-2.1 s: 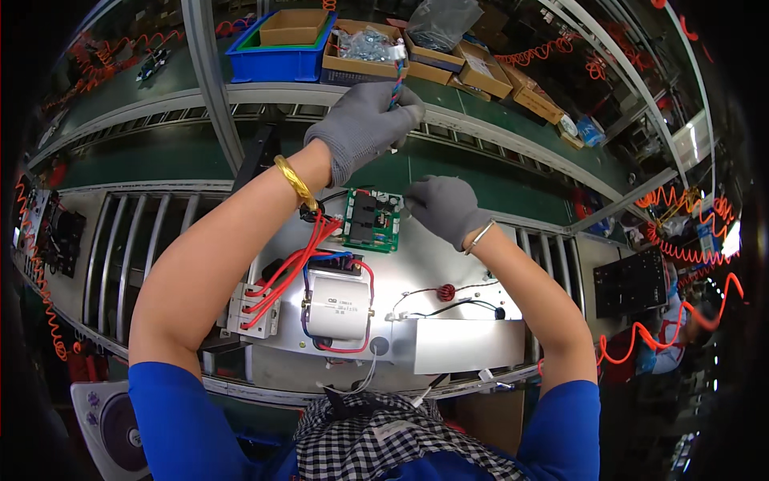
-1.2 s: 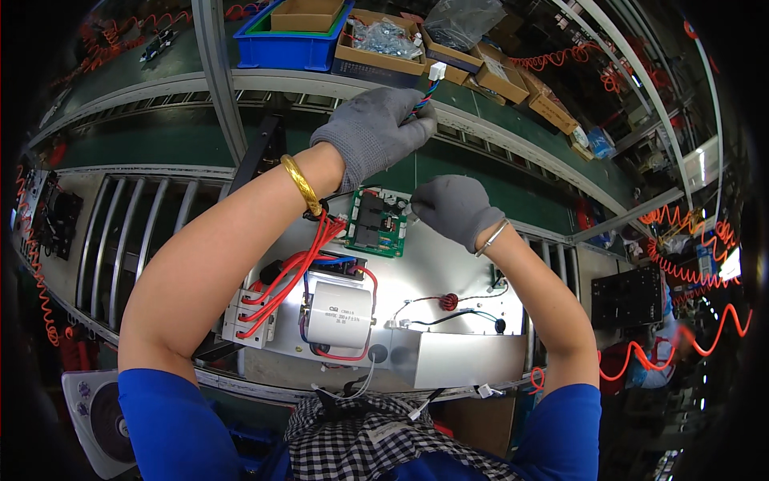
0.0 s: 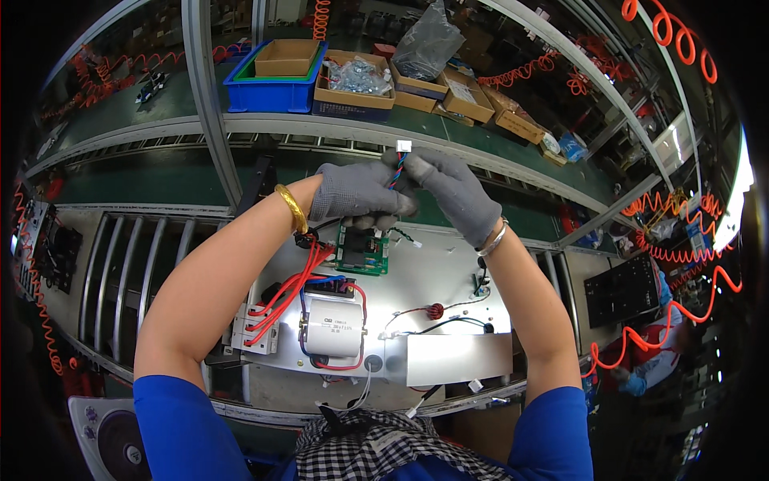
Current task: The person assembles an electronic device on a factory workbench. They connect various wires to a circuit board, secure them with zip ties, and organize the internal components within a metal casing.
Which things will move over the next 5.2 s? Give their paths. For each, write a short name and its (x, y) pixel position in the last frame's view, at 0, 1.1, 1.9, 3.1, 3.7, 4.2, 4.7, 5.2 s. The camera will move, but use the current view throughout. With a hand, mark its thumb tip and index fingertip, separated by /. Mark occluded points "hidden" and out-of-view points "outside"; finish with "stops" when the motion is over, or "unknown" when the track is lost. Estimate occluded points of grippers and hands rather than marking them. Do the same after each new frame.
twisted multicolour cable with white connectors: (398, 168) (440, 222) hidden hidden hidden (408, 224) stops
bundle of thick red breaker wires: (282, 297) (282, 297) (282, 297) (282, 297) (219, 272) (242, 274) (220, 219) (220, 219)
red wire harness with black sleeve: (321, 255) (321, 255) (321, 255) (321, 255) (321, 255) (301, 275) (296, 279) (294, 275)
left hand: (408, 210)/(396, 218) (412, 181)/(385, 191) (402, 183)/(381, 187) (358, 257)/(344, 221) (209, 246)/(207, 228) (262, 188)/(246, 174) (325, 255)/(308, 243) (311, 231)/(296, 218)
right hand: (413, 160)/(394, 164) (421, 193)/(416, 194) (396, 246)/(409, 252) (386, 248)/(398, 255) (343, 248)/(338, 230) (330, 245)/(327, 238) (345, 238)/(348, 232) (324, 222)/(327, 212)

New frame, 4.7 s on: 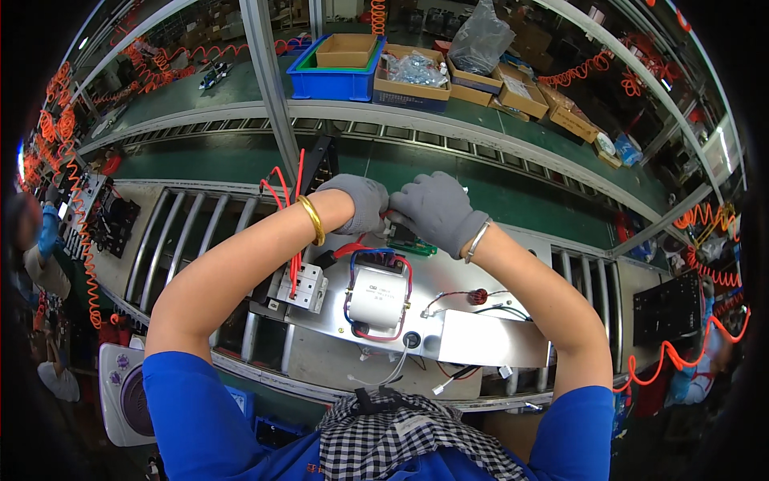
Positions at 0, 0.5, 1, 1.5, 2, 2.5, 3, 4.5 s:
left hand: (380, 231)/(365, 219) (368, 207)/(356, 195) (341, 225)/(342, 212) (337, 224)/(341, 216) (336, 224)/(340, 213) (337, 225)/(341, 215) (338, 225)/(342, 213) (395, 218)/(385, 216)
right hand: (400, 217)/(403, 212) (381, 200)/(384, 191) (331, 242)/(329, 237) (335, 252)/(351, 252) (328, 256)/(337, 262) (350, 282)/(341, 260) (350, 271)/(339, 255) (459, 233)/(457, 215)

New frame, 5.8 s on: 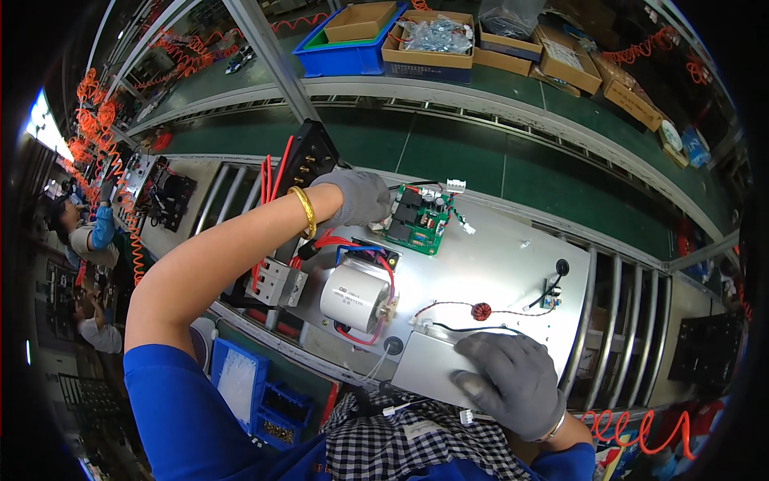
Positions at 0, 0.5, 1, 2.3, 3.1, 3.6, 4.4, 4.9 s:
blue-purple wire lead with connector: hidden hidden hidden (390, 189) (394, 202) (394, 205) (394, 198) hidden
left hand: (387, 210)/(374, 213) (387, 214)/(377, 212) (392, 220)/(386, 209) (392, 175)/(395, 164) (386, 221)/(378, 211) (387, 213)/(385, 199) (393, 189)/(383, 194) (385, 201)/(366, 210)
right hand: (460, 381)/(469, 346) (459, 385)/(466, 352) (465, 368)/(470, 339) (481, 357)/(487, 341) (474, 364)/(477, 344) (471, 366)/(477, 345) (478, 362)/(479, 346) (480, 368)/(476, 351)

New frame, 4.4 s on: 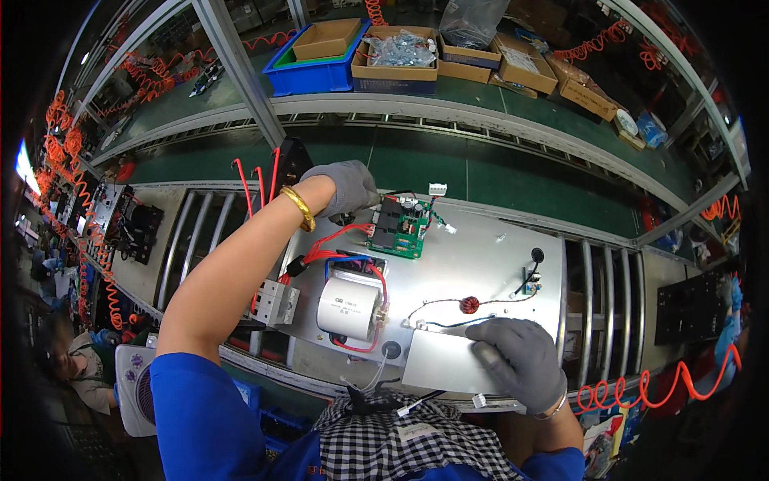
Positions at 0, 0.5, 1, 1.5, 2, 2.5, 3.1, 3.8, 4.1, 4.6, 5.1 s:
thin black-sleeved red cable with white plug: (400, 192) (400, 192) (400, 192) (400, 192) (400, 192) (400, 192) (374, 191) (373, 143) (387, 189) (394, 160) (381, 172)
blue-purple wire lead with connector: (374, 208) hidden hidden hidden hidden (358, 213) stops
left hand: (371, 200)/(361, 205) (364, 212)/(346, 223) (356, 218)/(353, 225) (354, 222)/(354, 224) (359, 219)/(354, 214) (366, 178)/(354, 179) (358, 177)/(363, 159) (374, 178)/(369, 173) (363, 197)/(363, 190) (387, 166)/(374, 175) (371, 170)/(358, 169)

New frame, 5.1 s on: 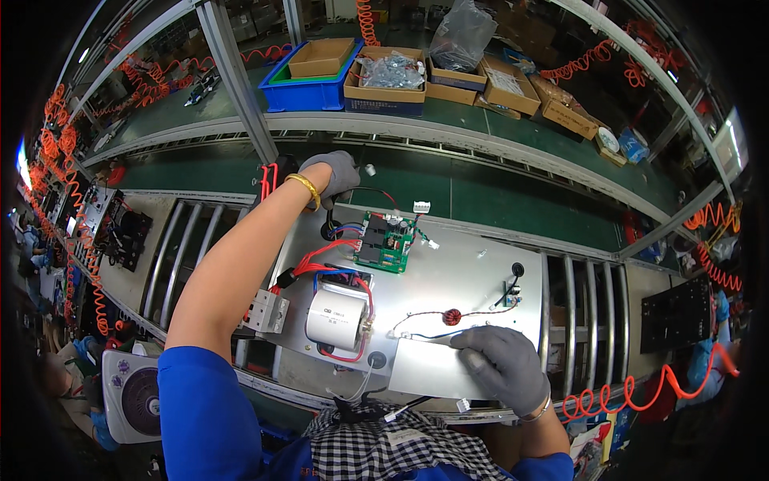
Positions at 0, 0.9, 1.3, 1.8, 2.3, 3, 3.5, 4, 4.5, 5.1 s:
short green-black cable with white connector: (424, 237) (424, 237) (424, 237) (424, 237) (424, 237) (424, 237) (424, 237) (424, 237) (433, 213) (432, 230)
thin black-sleeved red cable with white plug: (370, 190) (384, 168) (364, 212) (360, 217) (356, 222) (416, 247) (433, 254) (416, 246) (416, 246) hidden
left hand: (359, 188)/(347, 186) (367, 188)/(359, 192) (326, 219)/(327, 213) (330, 222)/(334, 214) (334, 215)/(347, 209) (343, 224)/(350, 222) (349, 218)/(356, 216) (395, 240)/(412, 234) (411, 235)/(410, 225) (406, 228)/(409, 223)
right hand: (467, 354)/(461, 343) (472, 352)/(464, 343) (470, 352)/(464, 343) (468, 351)/(461, 342) (470, 351)/(462, 342) (421, 253)/(421, 238) (461, 267)/(461, 256) (433, 240)/(431, 235) (423, 243)/(420, 243) (427, 238)/(425, 245)

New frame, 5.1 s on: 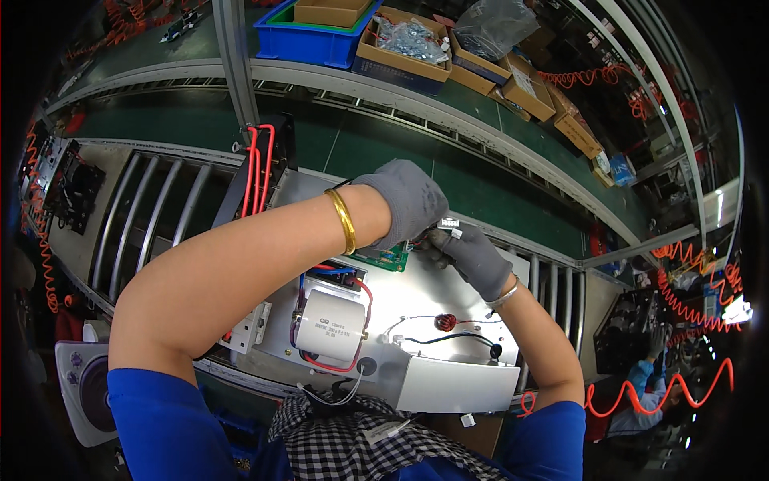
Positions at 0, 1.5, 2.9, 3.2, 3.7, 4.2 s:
left hand: (408, 221)/(409, 214) (409, 177)/(420, 158) (407, 173)/(419, 156) (401, 168)/(410, 149) (386, 143)/(390, 129) (373, 172)/(369, 167)
right hand: (429, 234)/(421, 239) (432, 244)/(437, 231) (425, 238)/(440, 235) (426, 241)/(422, 236) (381, 185)/(381, 177) (401, 169)/(406, 162)

